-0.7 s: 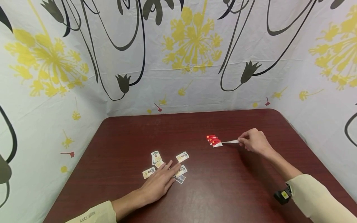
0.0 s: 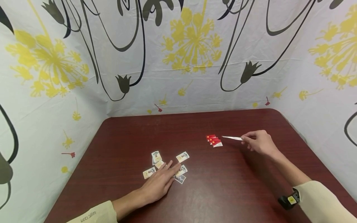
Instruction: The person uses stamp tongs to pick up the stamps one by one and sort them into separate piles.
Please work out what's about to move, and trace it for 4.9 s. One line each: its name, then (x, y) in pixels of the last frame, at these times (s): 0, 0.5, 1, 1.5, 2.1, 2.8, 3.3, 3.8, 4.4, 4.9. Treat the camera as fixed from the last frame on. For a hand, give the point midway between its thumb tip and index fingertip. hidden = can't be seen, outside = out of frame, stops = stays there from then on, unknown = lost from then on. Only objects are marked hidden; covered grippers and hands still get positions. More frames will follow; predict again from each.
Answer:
metal stamp tongs: (234, 138) (228, 137) (219, 144) (212, 148) (206, 152) (202, 154) stops
right hand: (245, 139) (239, 141) (230, 146) (223, 151) (217, 153) (212, 154) (212, 152) stops

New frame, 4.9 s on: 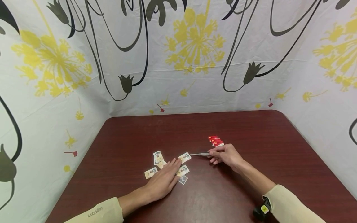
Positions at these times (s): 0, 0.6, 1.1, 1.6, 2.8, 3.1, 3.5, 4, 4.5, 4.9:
right hand: (212, 153) (210, 153) (209, 153) (212, 153) (215, 158) (214, 156) (212, 154) (211, 154) (214, 157) (215, 160)

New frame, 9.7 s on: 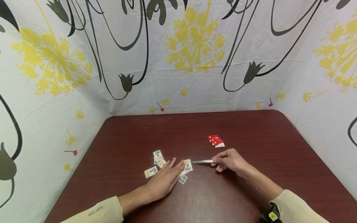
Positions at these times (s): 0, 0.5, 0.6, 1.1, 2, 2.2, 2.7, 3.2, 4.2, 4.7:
metal stamp tongs: (205, 162) (204, 164) (204, 164) (203, 161) (203, 170) (203, 169) (204, 168) (205, 167) (202, 159) (202, 158)
right hand: (215, 161) (214, 164) (214, 164) (212, 160) (213, 169) (212, 168) (213, 168) (214, 166) (211, 159) (211, 157)

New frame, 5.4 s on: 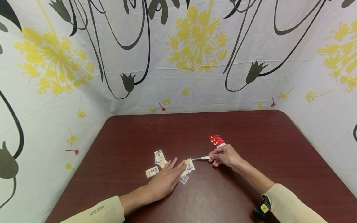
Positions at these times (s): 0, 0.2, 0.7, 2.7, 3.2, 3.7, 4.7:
metal stamp tongs: (203, 158) (203, 158) (210, 156) (252, 162) (251, 161) (251, 159) (247, 152)
pale yellow picture stamp: (190, 165) (190, 165) (196, 162) (235, 165) stops
right hand: (212, 157) (213, 157) (220, 155) (264, 162) (264, 162) (265, 161) (261, 157)

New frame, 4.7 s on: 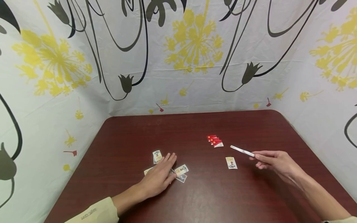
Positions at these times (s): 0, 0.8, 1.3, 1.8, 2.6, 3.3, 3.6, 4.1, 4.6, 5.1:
metal stamp tongs: (244, 151) (215, 162) (206, 164) (201, 165) (199, 166) (199, 165) (199, 165) (201, 163) (206, 164) (209, 170)
pale yellow picture stamp: (181, 170) (181, 170) (181, 170) (181, 170) (181, 170) (181, 170) (182, 169) (183, 167) (187, 167) (190, 171)
left hand: (180, 165) (175, 176) (176, 179) (177, 181) unknown
right hand: (257, 155) (228, 164) (217, 165) (212, 165) (208, 165) (207, 164) (208, 164) (210, 161) (215, 163) (219, 170)

